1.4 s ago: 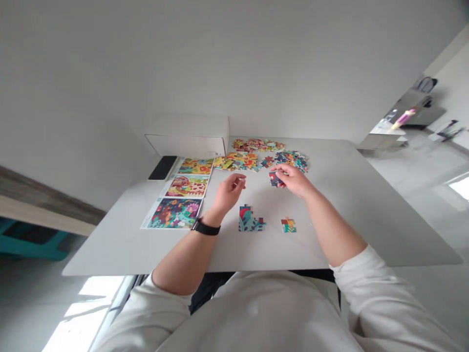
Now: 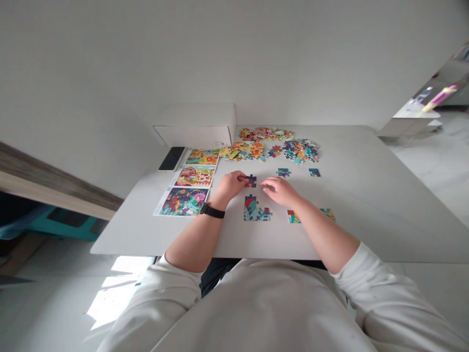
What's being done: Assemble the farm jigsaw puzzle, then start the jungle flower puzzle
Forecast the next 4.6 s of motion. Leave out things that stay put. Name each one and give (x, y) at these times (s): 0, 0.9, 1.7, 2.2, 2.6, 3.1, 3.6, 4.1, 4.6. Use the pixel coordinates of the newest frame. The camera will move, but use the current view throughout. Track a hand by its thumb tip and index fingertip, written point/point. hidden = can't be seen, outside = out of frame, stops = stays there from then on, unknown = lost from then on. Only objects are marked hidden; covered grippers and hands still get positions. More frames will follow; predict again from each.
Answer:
dark blue corner puzzle piece: hidden hidden hidden hidden hidden (289, 142) (294, 163) (270, 185) (262, 178)
left hand: (246, 181)/(246, 180) (249, 184)/(251, 181) (252, 177)/(253, 179) (253, 174)/(244, 186) (250, 174)/(242, 185) (251, 174)/(244, 186) (245, 168)/(246, 164) (266, 184)/(263, 182) (263, 179)/(256, 180)
right hand: (264, 189)/(258, 187) (258, 196)/(250, 188) (260, 190)/(253, 184) (298, 165)/(293, 162) (293, 148)/(291, 140) (287, 149)/(287, 146) (290, 156)/(294, 157) (269, 181)/(269, 176) (267, 181)/(269, 185)

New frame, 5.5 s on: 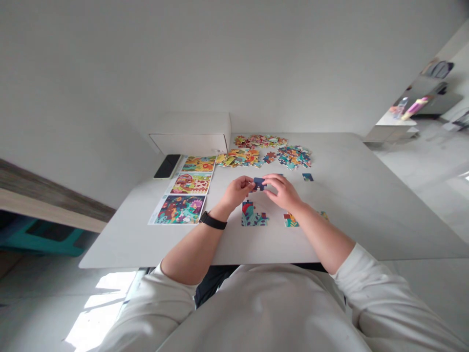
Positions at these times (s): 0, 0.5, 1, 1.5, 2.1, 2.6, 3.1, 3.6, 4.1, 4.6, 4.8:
dark blue corner puzzle piece: (259, 184) (261, 177) (247, 181) stops
left hand: (258, 184)/(254, 184) (242, 185)/(243, 177) (245, 191)/(244, 178) (245, 191)/(244, 180) (245, 191)/(246, 184) (245, 191)/(245, 185) (239, 189)/(237, 185) (220, 180)/(216, 186) (234, 187)/(231, 182) (244, 192)/(244, 184) (244, 192)/(244, 185)
right hand: (266, 190)/(261, 186) (266, 184)/(263, 181) (253, 183)/(248, 181) (253, 182)/(247, 181) (253, 183)/(246, 182) (253, 184)/(248, 184) (254, 183)/(248, 178) (269, 152)/(268, 151) (263, 184)/(262, 181) (253, 193)/(252, 181) (253, 192)/(251, 181)

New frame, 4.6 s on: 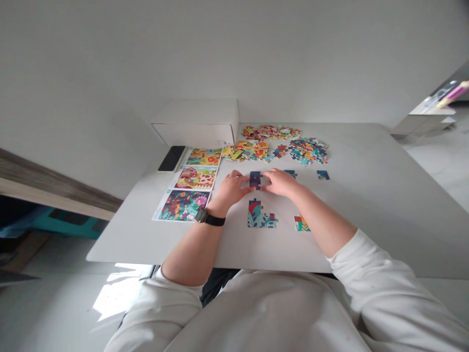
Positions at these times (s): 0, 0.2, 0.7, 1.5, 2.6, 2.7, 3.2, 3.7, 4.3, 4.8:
left hand: (251, 188)/(252, 180) (251, 188)/(252, 181) (251, 188)/(250, 183) (245, 173)/(250, 171) (252, 178)/(253, 176) stops
right hand: (260, 189)/(260, 177) (261, 188)/(260, 176) (262, 186)/(260, 175) (277, 160)/(276, 158) (309, 160)/(309, 150) (308, 159)/(308, 150) (313, 155)/(310, 154) (312, 157)/(310, 154) (309, 157)/(307, 152) (310, 156)/(309, 150)

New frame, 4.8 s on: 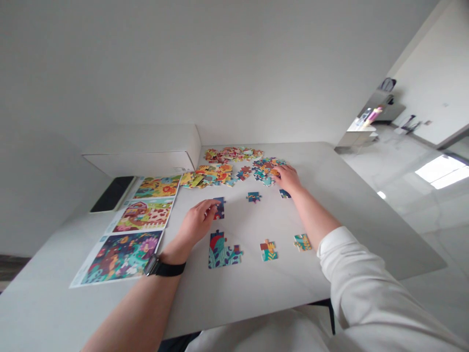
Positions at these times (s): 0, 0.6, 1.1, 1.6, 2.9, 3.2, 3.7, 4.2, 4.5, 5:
purple and pink flower puzzle piece: hidden (282, 165) (264, 192) (233, 225) (234, 218) (231, 211) (235, 211) (235, 212) (287, 186) (295, 214)
left hand: (215, 208)/(219, 205) (215, 208)/(219, 205) (220, 211)/(223, 207) (233, 221)/(230, 224) (230, 219)/(223, 225) (228, 213)/(224, 220) (235, 220)/(229, 222) (235, 222)/(229, 227) (234, 222)/(233, 225) (235, 224)/(235, 223)
right hand: (273, 176)/(272, 170) (286, 156)/(285, 163) (267, 186)/(267, 187) (236, 217)/(235, 216) (239, 214)/(240, 216) (237, 218)/(238, 214) (239, 215)/(244, 219) (239, 215)/(244, 215) (287, 188)/(287, 182) (293, 214)/(294, 210)

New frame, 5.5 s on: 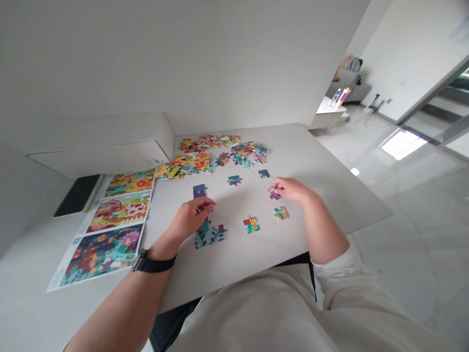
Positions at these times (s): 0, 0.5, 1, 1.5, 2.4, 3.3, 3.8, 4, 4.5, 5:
left hand: (214, 206)/(215, 206) (206, 201)/(199, 216) (197, 199)/(202, 201) (217, 176)/(219, 173) (226, 168)/(226, 159) (245, 152)/(247, 150) (242, 149)/(242, 150) (245, 147)/(244, 142) (251, 147)/(250, 139) (243, 147)/(240, 146)
right hand: (276, 191)/(273, 190) (274, 196)/(273, 193) (270, 187)/(269, 183) (274, 162)/(271, 158) (257, 158)/(254, 155) (263, 155)/(259, 152) (260, 153)/(258, 155) (263, 152)/(260, 151) (264, 152)/(261, 148) (270, 150)/(267, 144)

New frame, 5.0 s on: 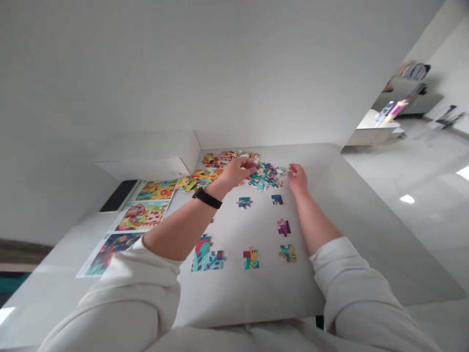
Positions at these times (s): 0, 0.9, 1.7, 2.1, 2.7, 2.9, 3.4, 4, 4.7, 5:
teal and purple puzzle piece with white flower: (251, 166) (237, 245) (263, 231) (261, 236) (260, 251) (257, 251) hidden hidden hidden hidden
teal and brown puzzle piece with yellow leaf: (251, 259) (251, 259) (251, 259) (251, 259) (251, 259) (240, 257) (237, 254) (230, 257) stops
left hand: (258, 170)/(256, 168) (232, 241)/(233, 235) (253, 267)/(258, 250) (239, 264)/(249, 241) (219, 234)/(225, 225) (219, 235)/(225, 225) (211, 248)/(215, 239) (221, 266)/(226, 256) (220, 267)/(228, 257) (221, 262)/(227, 256)
right hand: (290, 173)/(288, 165) (261, 225)/(260, 221) (264, 228)/(268, 224) (261, 234)/(265, 230) (259, 245)/(262, 243) (248, 257)/(245, 247) (242, 259)/(235, 249) (237, 262)/(232, 257) (235, 263)/(230, 260) (232, 264)/(229, 260)

